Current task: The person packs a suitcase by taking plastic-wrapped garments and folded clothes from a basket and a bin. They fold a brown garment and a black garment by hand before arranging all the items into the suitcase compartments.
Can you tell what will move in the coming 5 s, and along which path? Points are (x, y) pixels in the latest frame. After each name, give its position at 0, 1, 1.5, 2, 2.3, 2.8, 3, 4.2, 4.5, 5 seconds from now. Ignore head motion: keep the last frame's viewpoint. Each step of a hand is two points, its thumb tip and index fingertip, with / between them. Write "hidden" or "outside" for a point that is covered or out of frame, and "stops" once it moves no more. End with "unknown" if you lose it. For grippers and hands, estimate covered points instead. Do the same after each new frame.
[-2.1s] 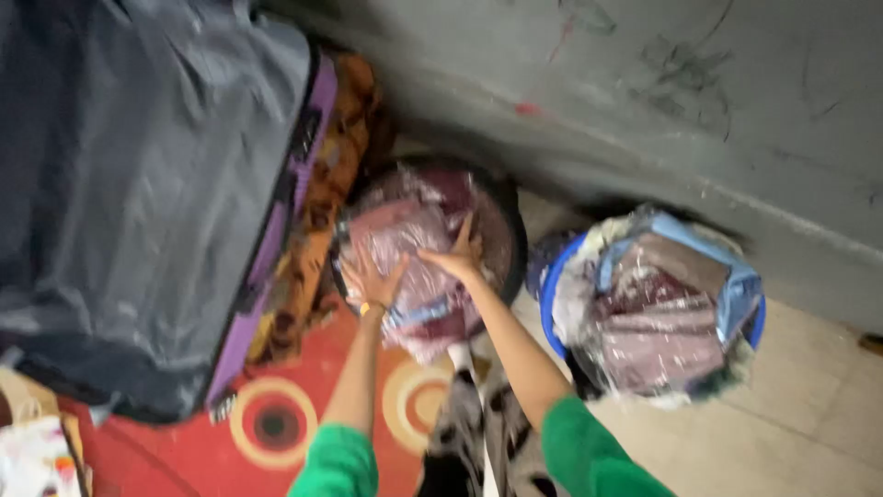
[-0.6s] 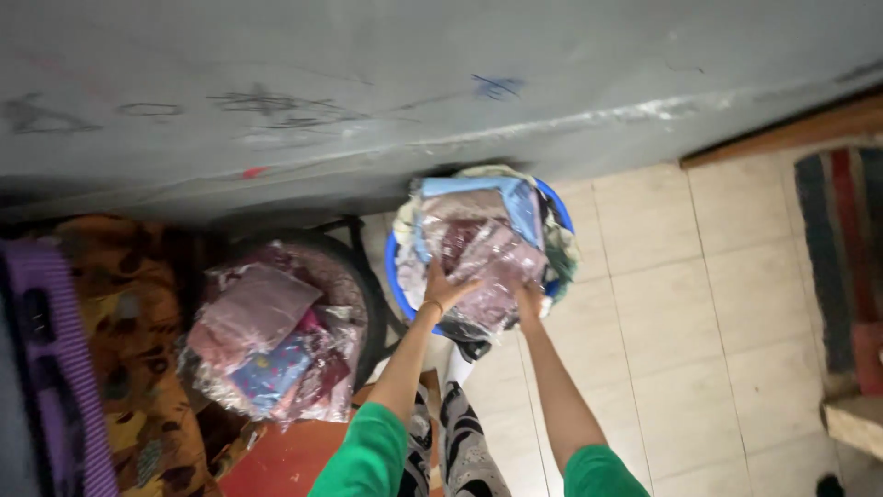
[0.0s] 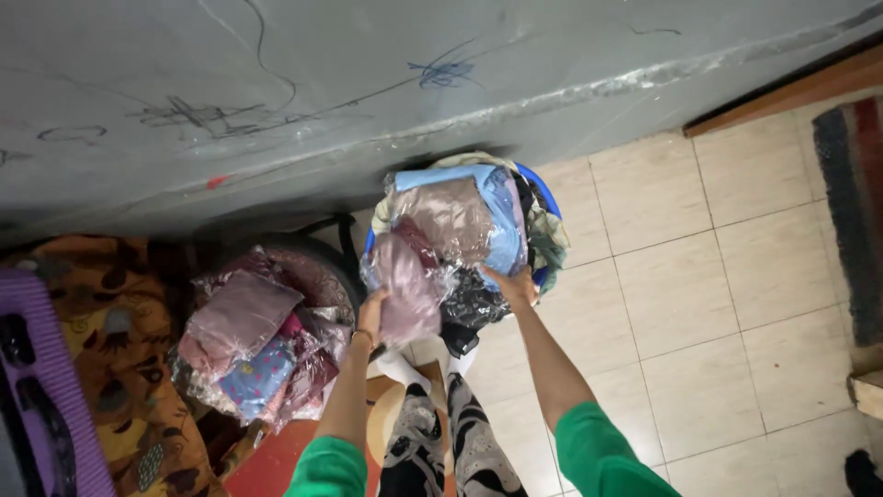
mauve garment in plastic wrap: (407, 286) (431, 269) (338, 357) stops
clear plastic bag: (459, 242) (525, 212) (158, 404) outside outside outside outside outside stops
folded light blue garment: (483, 214) (517, 187) (110, 397) outside outside outside outside outside stops
black garment: (462, 329) (585, 357) outside outside outside outside outside outside outside outside
brown garment: (446, 217) (487, 210) (80, 388) outside outside outside outside outside stops
left hand: (387, 290)/(393, 292) (433, 248)/(440, 245) (106, 406)/(136, 378) outside outside outside outside outside outside outside
right hand: (482, 272)/(529, 266) (532, 215)/(541, 178) (115, 416)/(104, 349) outside outside outside outside outside outside outside

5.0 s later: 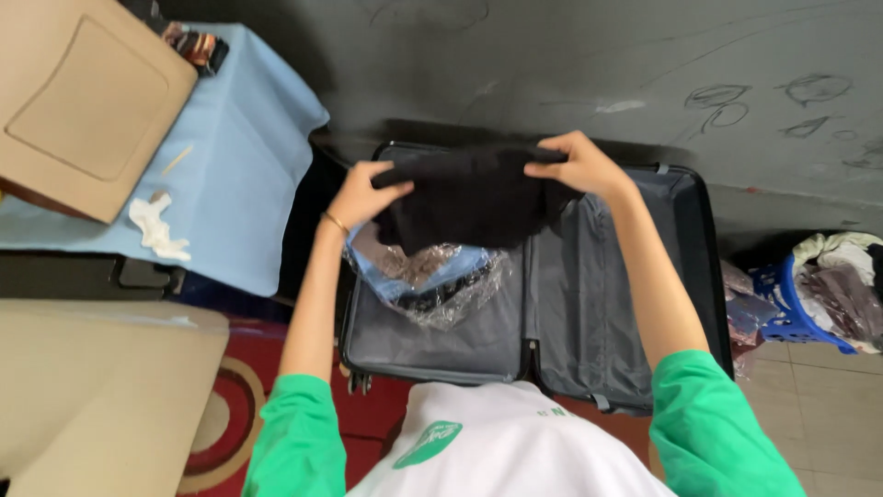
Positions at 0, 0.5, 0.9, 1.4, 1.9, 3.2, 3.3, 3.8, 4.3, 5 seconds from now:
clear plastic bag: (435, 276) (435, 276) (435, 276) (435, 276) (435, 276) (456, 172) (450, 188) (468, 209) (478, 239) (462, 253)
folded light blue garment: (421, 273) (421, 273) (421, 273) (421, 273) (421, 273) (463, 136) (455, 157) (473, 160) (481, 222) (502, 240)
black garment: (472, 196) (512, 287) (621, 317) (615, 303) (619, 304) (618, 273) stops
brown garment: (411, 257) (411, 257) (411, 257) (411, 257) (411, 257) (426, 225) (419, 229) (431, 231) (461, 269) (493, 276)
left hand: (412, 187)/(405, 172) (441, 269)/(446, 259) (547, 312)/(551, 313) (557, 285)/(548, 280) (553, 319)/(542, 316) (396, 199)/(390, 192) (380, 195)/(371, 187) (402, 227)/(403, 230) (400, 227)/(395, 231) (392, 231)/(393, 232)
right hand: (527, 175)/(525, 168) (574, 247)/(574, 246) (659, 323)/(652, 317) (640, 311)/(654, 292) (636, 353)/(640, 345) (445, 259)/(472, 271) (448, 257)/(470, 283) (446, 241)/(444, 246) (477, 278)/(492, 291) (517, 288)/(516, 292)

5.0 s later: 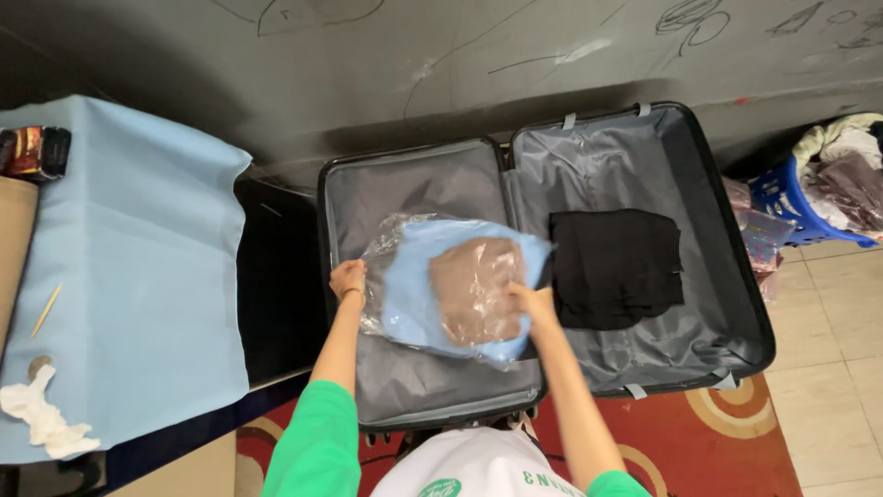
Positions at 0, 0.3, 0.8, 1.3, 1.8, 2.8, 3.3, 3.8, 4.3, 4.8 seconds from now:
clear plastic bag: (435, 283) (433, 270) (414, 315) (341, 318) stops
folded light blue garment: (462, 290) (587, 281) (504, 175) (430, 276) (431, 340) stops
brown garment: (477, 290) (580, 285) (497, 222) (447, 278) (445, 281) (404, 309) (397, 315) (308, 215) (378, 275) (368, 285)
brown garment: hidden hidden hidden hidden hidden hidden (438, 281) (438, 281) (448, 276) (455, 272)
left hand: (362, 263)/(363, 263) (356, 262)/(359, 262) (351, 249)/(350, 246) (357, 263)/(354, 268) (412, 258)/(416, 261) (462, 297)/(432, 266) (367, 248)/(369, 238) (277, 172)/(287, 152) (363, 320)/(374, 307) (459, 271)/(451, 250)
right hand: (508, 289)/(509, 292) (620, 275)/(639, 244) (583, 191)/(579, 143) (492, 266)/(521, 247) (443, 311)/(436, 286) (487, 273)/(486, 268) (430, 281)/(443, 245) (421, 154)/(440, 135) (473, 300)/(469, 293) (453, 276)/(452, 267)

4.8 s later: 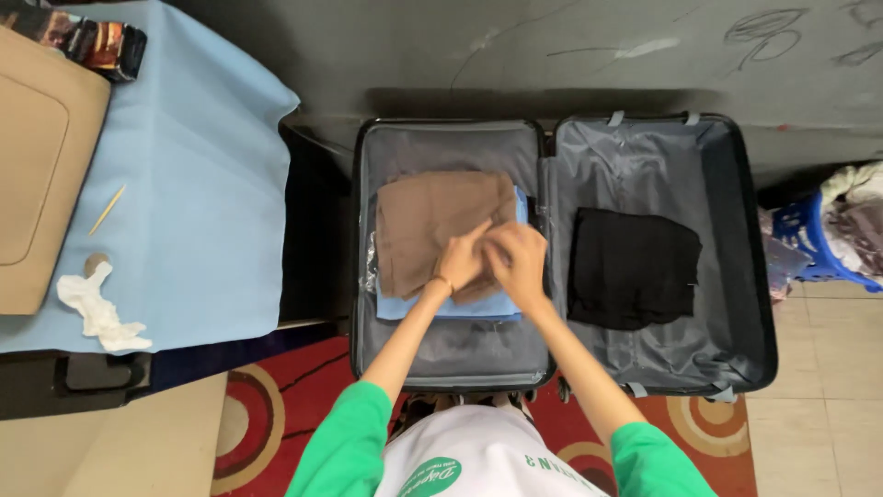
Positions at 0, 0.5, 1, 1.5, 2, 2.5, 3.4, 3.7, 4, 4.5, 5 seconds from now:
brown garment: (441, 232) (444, 229) (443, 251) stops
brown garment: (489, 246) (488, 245) (605, 234) (479, 249) (478, 243) (457, 256) (427, 222) (448, 229) (438, 151) (456, 249) (468, 234)
left hand: (485, 246)/(479, 224) (439, 215)/(435, 215) (510, 315)/(513, 291) (445, 267)/(434, 254) (469, 281)/(460, 280) (430, 271)/(401, 277) (392, 150)/(361, 106) (301, 74)/(288, 42) (236, 99)/(221, 62) (357, 316)/(347, 303) (431, 201)/(420, 169)
right hand: (487, 248)/(489, 239) (479, 284)/(473, 268) (619, 212)/(614, 209) (473, 309)/(467, 292) (531, 250)/(529, 245) (506, 264)/(518, 261) (447, 247)/(446, 194) (533, 197)/(538, 165) (623, 157)/(609, 141) (543, 290)/(536, 285) (565, 216)/(573, 210)

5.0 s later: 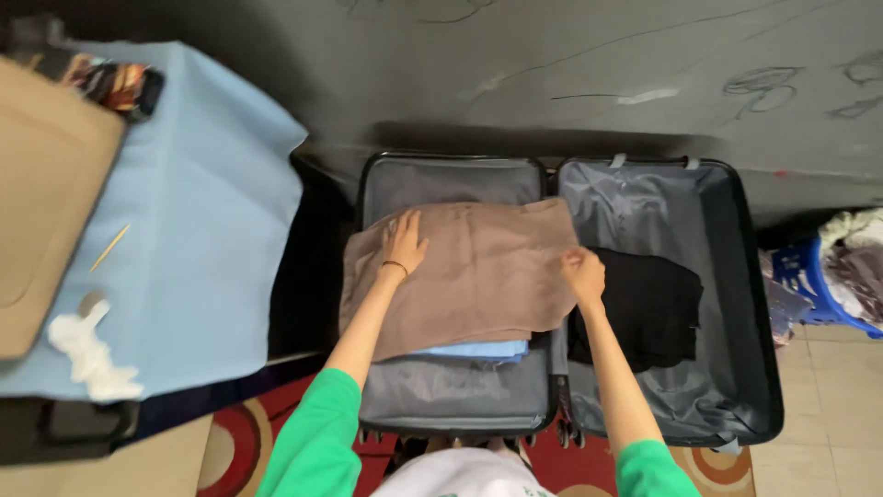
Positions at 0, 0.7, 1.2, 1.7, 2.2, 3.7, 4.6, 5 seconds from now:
brown garment: (462, 276) (458, 265) (403, 187) (337, 130) (473, 238) (473, 243) (467, 295) (477, 281)
left hand: (425, 242)/(415, 210) (520, 310)/(533, 290) (316, 76)/(317, 73) outside (273, 285)/(280, 276) (353, 235)/(363, 225) (462, 221)/(476, 227) (491, 292)/(453, 257)
right hand: (558, 259)/(565, 253) (527, 311)/(536, 291) (550, 213)/(551, 197) (777, 93)/(720, 100) (619, 299)/(617, 295) (518, 296)/(526, 299) (452, 276)/(415, 244) (501, 175)/(499, 170)

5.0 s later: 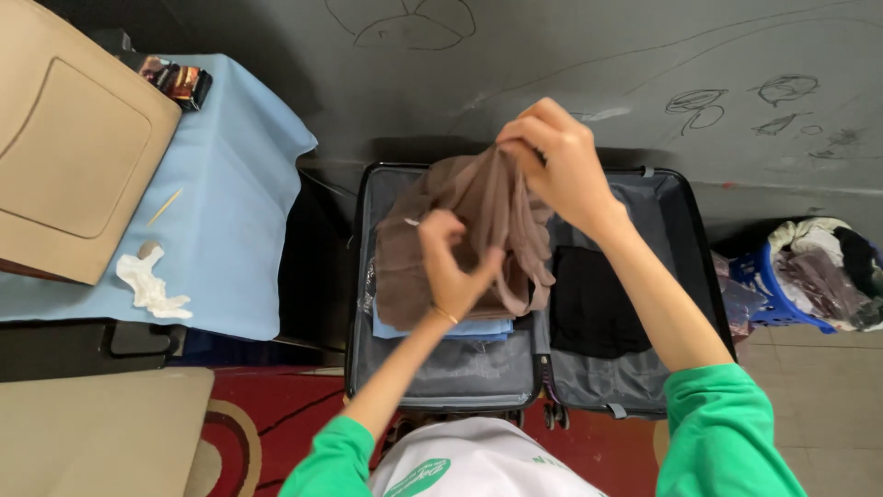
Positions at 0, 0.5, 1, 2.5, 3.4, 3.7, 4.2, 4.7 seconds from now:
brown garment: (490, 221) (539, 163) (493, 167) (459, 274) (443, 265) (443, 266) (443, 267) (450, 319)
left hand: (496, 245)/(465, 218) (515, 292)/(489, 272) (248, 96)/(246, 96) (343, 229)/(340, 218) (450, 332)/(446, 334) (455, 320)/(455, 322) (452, 312)/(454, 317) (455, 397)/(454, 400)
right hand: (506, 142)/(505, 138) (699, 1)/(702, 40) outside/(804, 1) (571, 224)/(577, 218) (473, 220)/(475, 219) (475, 226)/(473, 226) (482, 222)/(479, 220) (454, 258)/(452, 248)

